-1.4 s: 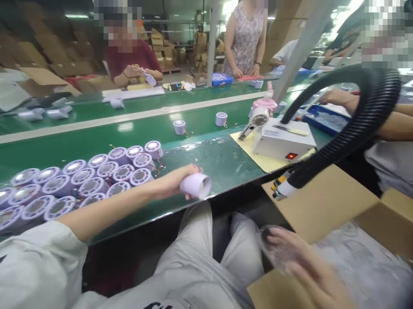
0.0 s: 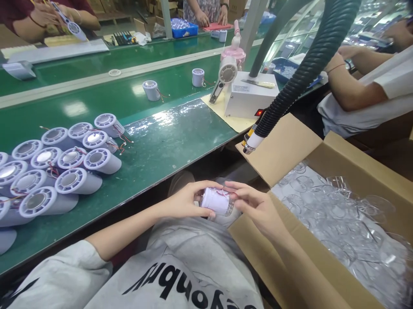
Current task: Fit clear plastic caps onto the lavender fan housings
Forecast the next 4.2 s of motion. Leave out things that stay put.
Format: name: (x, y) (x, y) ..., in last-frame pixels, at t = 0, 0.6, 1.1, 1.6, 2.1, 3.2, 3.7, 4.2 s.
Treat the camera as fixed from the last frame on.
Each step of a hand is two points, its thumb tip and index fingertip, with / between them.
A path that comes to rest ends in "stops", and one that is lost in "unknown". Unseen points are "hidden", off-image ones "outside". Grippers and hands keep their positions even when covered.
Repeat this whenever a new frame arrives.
lavender fan housing: (216, 201) (221, 202) (220, 205) (220, 207) (219, 201) (144, 70) (177, 83) (177, 83)
lavender fan housing: (108, 124) (108, 124) (108, 124) (108, 124) (108, 124) (108, 124) (106, 127) (173, 175)
left hand: (217, 220)/(225, 190) (216, 224)/(227, 185) (213, 226)/(226, 187) (211, 229)/(225, 191) (217, 218)/(222, 186) (152, 82)/(142, 81) (124, 125)/(123, 116) (176, 155)/(184, 163)
right hand: (230, 203)/(227, 202) (232, 215)/(230, 194) (234, 204)/(229, 195) (236, 192)/(226, 207) (233, 215)/(233, 182) (300, 178)/(301, 179) unknown

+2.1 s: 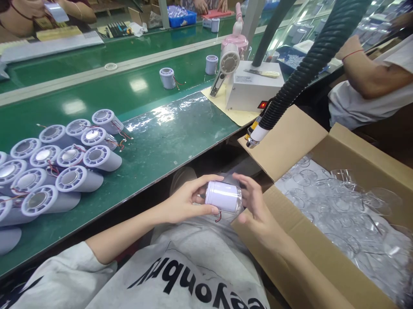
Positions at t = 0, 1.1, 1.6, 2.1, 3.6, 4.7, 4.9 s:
lavender fan housing: (223, 197) (140, 56) (176, 71) stops
lavender fan housing: (107, 121) (107, 121) (104, 123) (176, 171) (217, 191) (237, 184) (233, 194)
clear plastic cap: hidden hidden hidden hidden (231, 195) (252, 189) (249, 198)
left hand: (221, 213)/(225, 181) (149, 74)/(138, 74) (122, 121)/(121, 111) (178, 150)/(185, 159) (217, 204)/(223, 178) (231, 202)/(243, 170) (226, 214)/(242, 178)
right hand: (237, 210)/(236, 176) (304, 171)/(305, 173) unknown

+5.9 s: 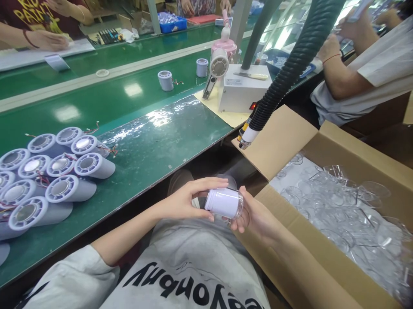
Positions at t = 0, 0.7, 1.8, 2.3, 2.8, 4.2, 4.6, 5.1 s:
lavender fan housing: (223, 203) (222, 199) hidden (148, 88) stops
lavender fan housing: (70, 137) (70, 137) hidden (69, 141) (133, 126) (219, 196) (220, 201) (220, 203)
clear plastic cap: hidden hidden hidden hidden (248, 188) (234, 201) (236, 202) (237, 205)
left hand: (214, 225)/(229, 185) (218, 215)/(225, 180) unknown
right hand: (236, 184)/(225, 204) (232, 214)/(230, 200) unknown

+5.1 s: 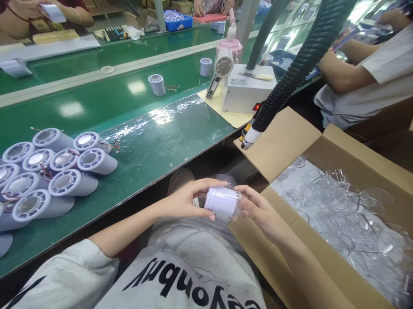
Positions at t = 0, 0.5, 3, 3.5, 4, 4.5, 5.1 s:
lavender fan housing: (221, 202) (221, 203) (119, 89) stops
lavender fan housing: (90, 142) (90, 142) (99, 134) (144, 124) (202, 195) (212, 197) (210, 198)
clear plastic cap: hidden hidden hidden (220, 186) (224, 199) (227, 198) (227, 200)
left hand: (216, 224)/(230, 185) (213, 225)/(228, 186) (106, 126)/(110, 131) (140, 106)/(153, 119) (213, 193)/(214, 187) (214, 216)/(220, 182) (209, 220)/(219, 181)
right hand: (237, 196)/(230, 193) (236, 185)/(225, 208) unknown

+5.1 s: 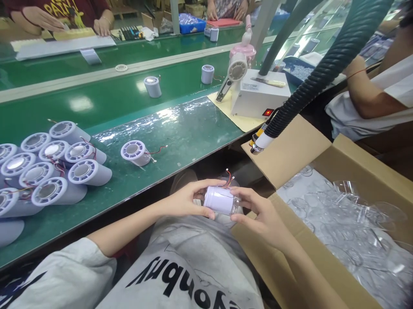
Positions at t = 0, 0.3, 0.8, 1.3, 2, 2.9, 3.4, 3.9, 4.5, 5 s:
lavender fan housing: (219, 200) (220, 201) (222, 205) (225, 207) (227, 206) (136, 91) (147, 89) stops
lavender fan housing: (136, 153) (136, 153) (136, 153) (136, 153) (136, 153) (136, 153) (136, 159) (182, 185) (215, 205) (217, 194)
clear plastic cap: (235, 203) (236, 204) (237, 208) (241, 211) (243, 211) hidden hidden hidden hidden hidden
clear plastic cap: hidden hidden hidden hidden hidden hidden hidden (308, 195) (240, 210) (231, 202)
left hand: (216, 221)/(228, 184) (216, 224)/(230, 186) (217, 228)/(231, 188) (218, 228)/(233, 193) (220, 225)/(231, 186) (154, 92)/(138, 91) (147, 170)/(150, 156) (188, 166)/(193, 174) (227, 190)/(226, 198) (224, 208)/(223, 187)
right hand: (230, 213)/(228, 193) (233, 210)/(231, 194) (237, 195)/(231, 201) (238, 188)/(227, 216) (234, 224)/(230, 193) (308, 214)/(290, 203) unknown

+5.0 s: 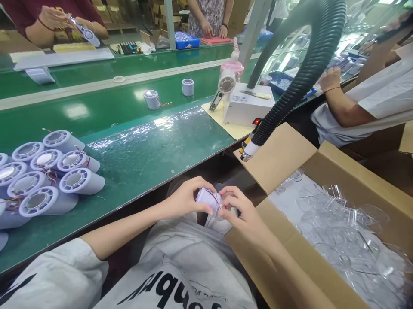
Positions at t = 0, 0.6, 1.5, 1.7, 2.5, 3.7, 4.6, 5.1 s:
lavender fan housing: (208, 201) (212, 200) (214, 208) (218, 200) (220, 210) (218, 215) (147, 134) (121, 104)
clear plastic cap: (223, 209) (225, 205) (230, 211) (233, 206) (236, 215) (232, 218) hidden hidden
left hand: (216, 215)/(215, 194) (212, 211)/(218, 187) (209, 228)/(222, 190) (213, 216)/(222, 181) (211, 229)/(228, 195) (211, 234)/(225, 195) unknown
right hand: (217, 209)/(223, 216) (221, 213)/(218, 199) (225, 218)/(224, 199) (229, 211)/(229, 195) (238, 201)/(228, 209) (227, 229)/(222, 202) unknown

